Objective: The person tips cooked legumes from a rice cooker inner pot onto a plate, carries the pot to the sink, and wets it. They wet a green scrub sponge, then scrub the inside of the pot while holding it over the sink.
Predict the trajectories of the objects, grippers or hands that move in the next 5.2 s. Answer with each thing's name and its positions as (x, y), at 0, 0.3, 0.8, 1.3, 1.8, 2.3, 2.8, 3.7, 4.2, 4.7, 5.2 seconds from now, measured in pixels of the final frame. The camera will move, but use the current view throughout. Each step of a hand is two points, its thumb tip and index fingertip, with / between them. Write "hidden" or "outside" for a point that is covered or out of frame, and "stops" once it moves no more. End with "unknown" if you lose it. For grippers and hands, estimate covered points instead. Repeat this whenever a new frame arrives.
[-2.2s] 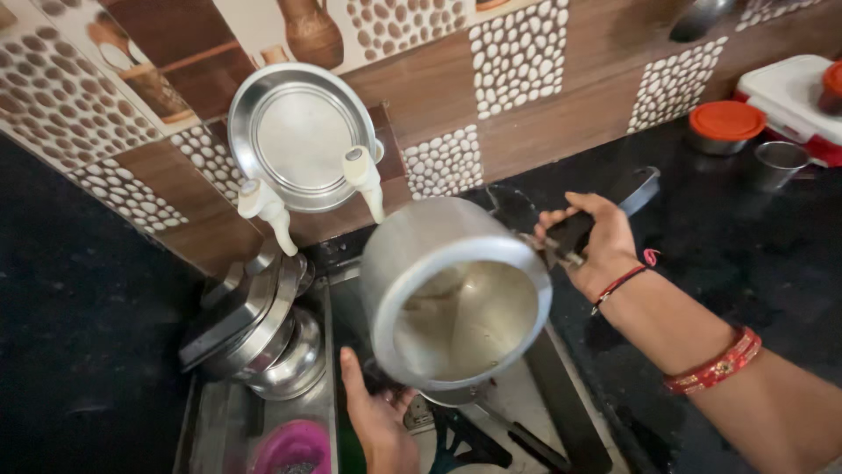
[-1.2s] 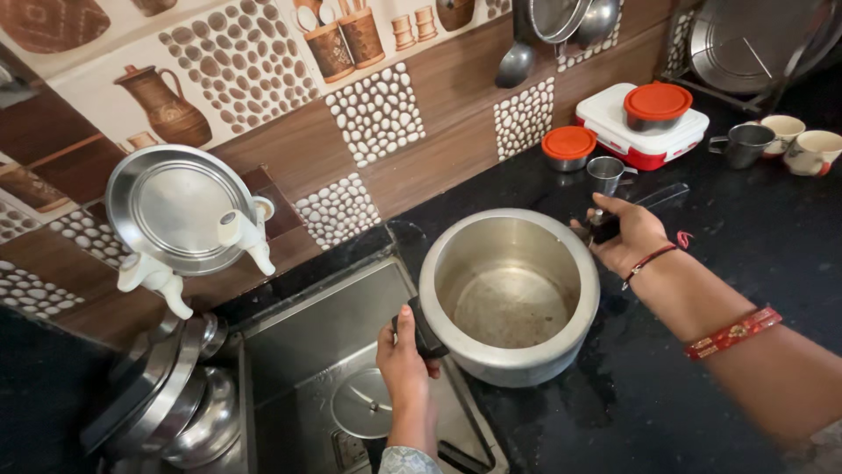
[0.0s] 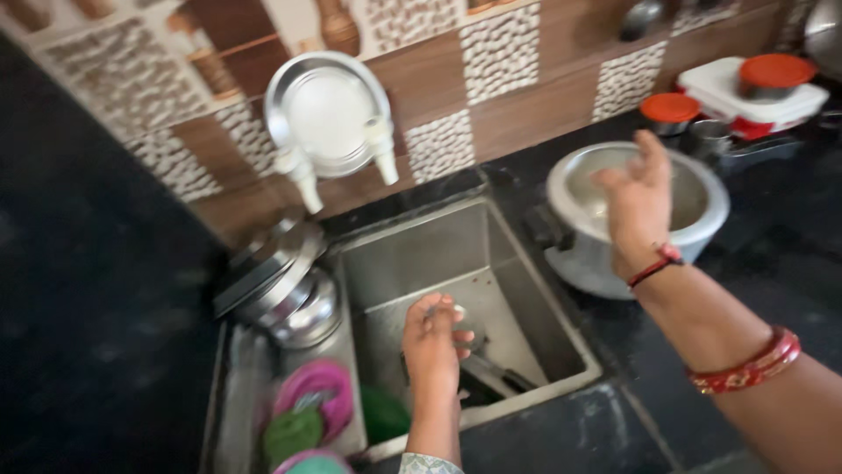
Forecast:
round green scrub sponge: (292, 435) (292, 435) (292, 435) (302, 421) (309, 418) (249, 414) (176, 448) (291, 473) outside outside outside
small steel wool scrubber: (311, 400) (311, 400) (311, 400) (311, 400) (311, 400) (297, 394) (297, 372) (293, 402) stops
left hand: (444, 300)/(442, 299) (339, 381)/(339, 375) (262, 451)/(263, 442) (284, 426)/(289, 404) (290, 434)/(280, 420) (237, 412)/(230, 396) (166, 456)/(142, 448) outside/(266, 450) outside/(319, 465) outside/(303, 462) outside/(308, 462)
right hand: (601, 178)/(641, 136) (377, 344)/(376, 299) (347, 440)/(341, 394) (360, 424)/(347, 401) (354, 433)/(344, 421) (300, 422)/(278, 366) (276, 392)/(274, 353) (312, 425)/(309, 417) (318, 421)/(303, 429) (313, 422)/(300, 428) (330, 424)/(320, 417)

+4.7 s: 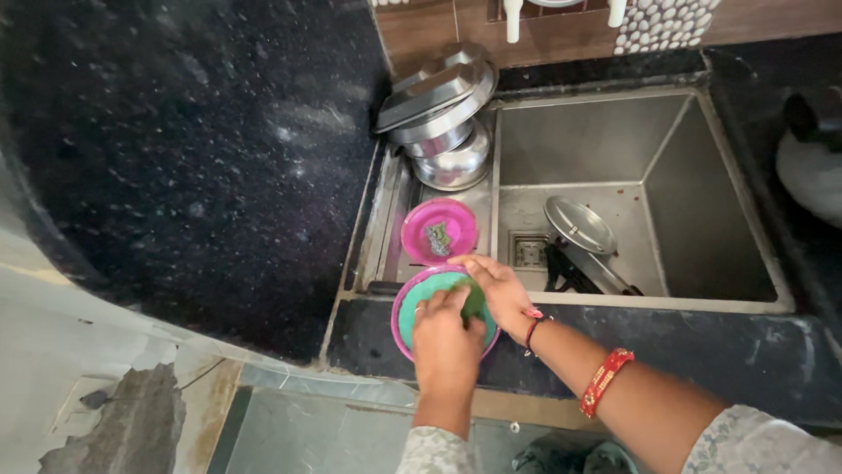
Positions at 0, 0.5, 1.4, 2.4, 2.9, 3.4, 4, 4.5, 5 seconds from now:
round green scrub sponge: (470, 300) (475, 304) (468, 314) (487, 329) (480, 311) (473, 296) (471, 297) (461, 293) (453, 290)
left hand: (472, 319)/(467, 285) (477, 319)/(471, 289) (471, 319)/(465, 303) (487, 340)/(483, 314) (494, 323)/(464, 288) (474, 315)/(466, 280) (464, 323)/(465, 285) (448, 320)/(455, 283) (445, 314)/(456, 289)
right hand: (471, 263)/(454, 265) (479, 273)/(468, 265) (478, 274)/(465, 268) (473, 290)/(461, 278) (472, 288)/(461, 277) (476, 291)/(461, 280) (474, 283)/(462, 277) stops

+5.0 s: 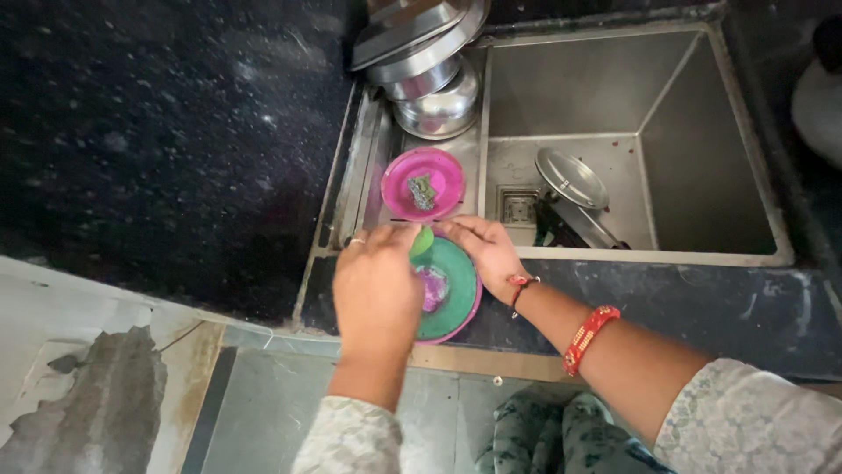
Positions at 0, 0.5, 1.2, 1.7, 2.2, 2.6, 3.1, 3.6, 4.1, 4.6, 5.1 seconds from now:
round green scrub sponge: (420, 241) (433, 244) (406, 269) (457, 210) (434, 267) (408, 248) (432, 265) (432, 280) (434, 292) (436, 259) (421, 314)
left hand: (410, 268)/(423, 239) (430, 280)/(441, 246) (384, 280)/(391, 236) (436, 227)/(431, 184) (435, 294)/(448, 271) (411, 268)/(415, 243) (424, 279)/(425, 266) (422, 290)/(426, 287) (425, 310)/(443, 292) (417, 280)/(426, 247) (396, 308)/(400, 308)
right hand: (446, 229)/(434, 228) (447, 228)/(436, 226) (456, 220)/(444, 222) (528, 211)/(509, 209) (460, 277)/(444, 244) (453, 267)/(438, 253) (465, 249)/(452, 236) (461, 248)/(451, 231) (456, 247)/(443, 228) (459, 256)/(445, 230) (456, 248)/(440, 232)

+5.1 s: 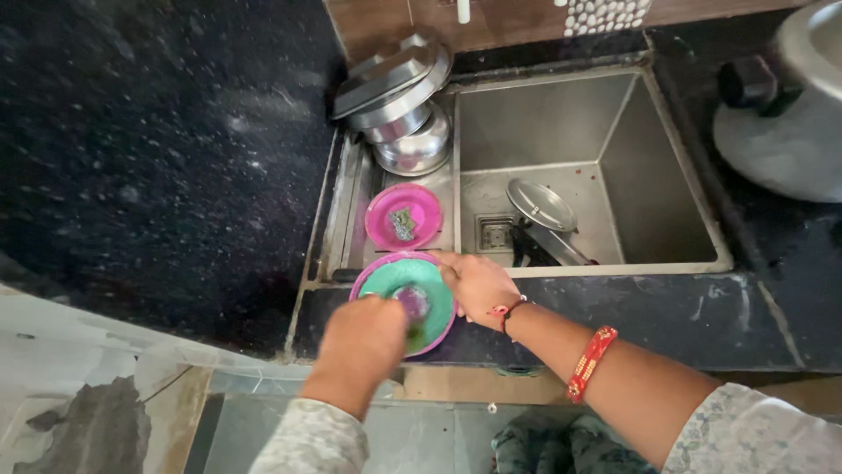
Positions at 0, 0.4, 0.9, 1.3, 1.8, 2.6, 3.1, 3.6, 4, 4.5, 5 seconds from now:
aluminium pressure cooker pot with black handles: (785, 108) (785, 108) (785, 108) (785, 108) (785, 108) outside outside outside outside outside outside
round green scrub sponge: (413, 334) (395, 269) (564, 186) (746, 116) outside outside outside (816, 130) (770, 140) (672, 115) (608, 122)
left hand: (390, 330)/(394, 330) (383, 290)/(389, 252) (544, 209)/(552, 164) (726, 142)/(729, 94) (837, 102)/outside outside (818, 161)/outside (800, 139)/(806, 104) (751, 146)/(755, 114) (655, 113)/(639, 113) (610, 98)/(596, 95)
right hand: (441, 269)/(426, 256) (457, 261)/(457, 250) (637, 157)/(628, 141) outside outside outside outside outside outside outside outside

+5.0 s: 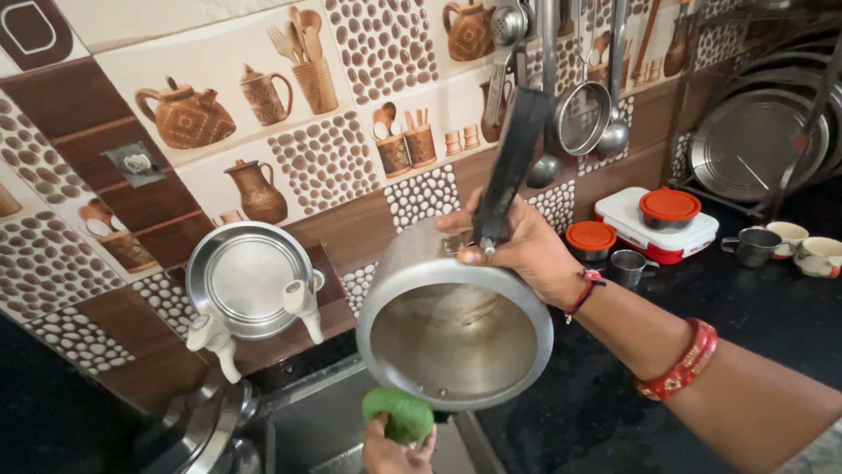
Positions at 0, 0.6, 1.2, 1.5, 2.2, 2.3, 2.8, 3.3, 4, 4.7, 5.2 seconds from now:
aluminium pressure cooker pot with black handles: (454, 319) (418, 306) (367, 280) (362, 283) (451, 313) (487, 332) (585, 364) (588, 358) (537, 356) (533, 362) (528, 365)
round green scrub sponge: (397, 413) (306, 393) (201, 420) (182, 423) (345, 400) (385, 404) (487, 417) (493, 410) (533, 359) (556, 418) (558, 425)
left hand: (387, 398)/(383, 387) (293, 402)/(299, 387) (177, 397)/(207, 378) (148, 437)/(201, 377) (346, 397)/(353, 390) (400, 406)/(395, 396) (503, 417)/(501, 417) (491, 404)/(490, 407) (513, 374)/(510, 351) (553, 432)/(540, 422) (560, 434)/(569, 412)
right hand: (464, 258)/(469, 211) (530, 178)/(509, 207) (530, 215)/(514, 224) (534, 212)/(520, 216) (562, 190)/(546, 215) (581, 191)/(560, 220) (644, 211)/(637, 244) (632, 208)/(630, 237) (498, 257)/(513, 236) (505, 309)/(530, 240) (505, 312)/(522, 241)

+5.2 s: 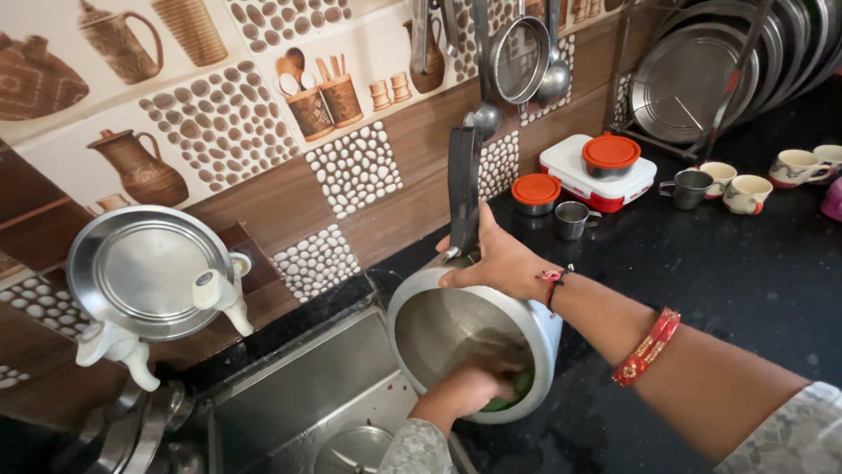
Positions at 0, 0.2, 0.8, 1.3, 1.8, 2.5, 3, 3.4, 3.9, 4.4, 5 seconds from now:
aluminium pressure cooker pot with black handles: (474, 340) (473, 340) (471, 319) (476, 325) (472, 328) (477, 323) (485, 338) (482, 337) (481, 337) (476, 339) (473, 341)
round green scrub sponge: (510, 388) (489, 365) (534, 346) (543, 350) (535, 345) (487, 350) (527, 382) (536, 353) (542, 337) (530, 344) (471, 346)
left hand: (513, 398)/(521, 373) (484, 395)/(477, 376) (546, 350)/(546, 319) (538, 338)/(534, 314) (531, 347)/(538, 314) (485, 376)/(481, 375) (513, 387)/(499, 380) (517, 360)/(518, 344) (542, 343)/(536, 321) (524, 355)/(507, 337) (480, 369)/(476, 365)
right hand: (446, 285)/(462, 202) (444, 287)/(466, 189) (469, 279)/(484, 200) (458, 291)/(456, 223) (454, 291)/(451, 225) (461, 283)/(462, 224) (467, 296)/(469, 228) (469, 298)/(469, 227) (468, 295)/(469, 236) (461, 299)/(461, 234) (458, 300)/(461, 236)

